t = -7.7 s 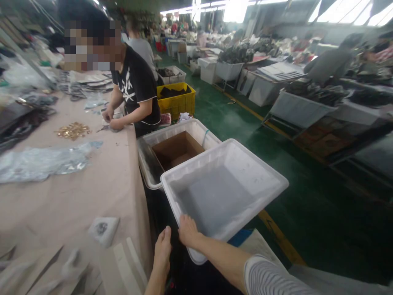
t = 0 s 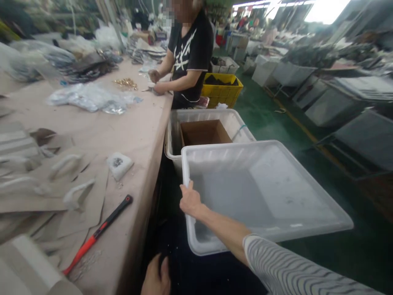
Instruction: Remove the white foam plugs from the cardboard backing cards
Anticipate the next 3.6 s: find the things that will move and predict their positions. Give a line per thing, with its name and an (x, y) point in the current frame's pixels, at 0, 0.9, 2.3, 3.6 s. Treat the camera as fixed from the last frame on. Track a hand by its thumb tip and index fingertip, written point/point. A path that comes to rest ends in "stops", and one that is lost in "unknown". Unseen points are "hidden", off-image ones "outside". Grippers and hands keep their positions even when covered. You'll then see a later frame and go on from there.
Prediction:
empty white plastic bin: (258, 195) (262, 184) (275, 182) (313, 207)
right hand: (185, 198)/(182, 184) (253, 216)/(249, 214) (304, 229)/(285, 219) (311, 254)/(296, 243)

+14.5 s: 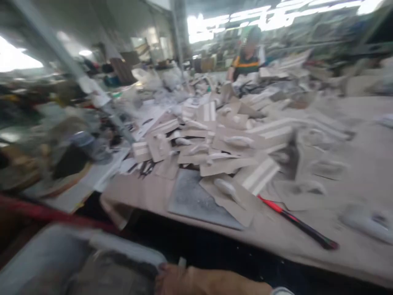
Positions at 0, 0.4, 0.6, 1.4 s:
gray rectangular work slab: (200, 201) (200, 201) (200, 201) (236, 218)

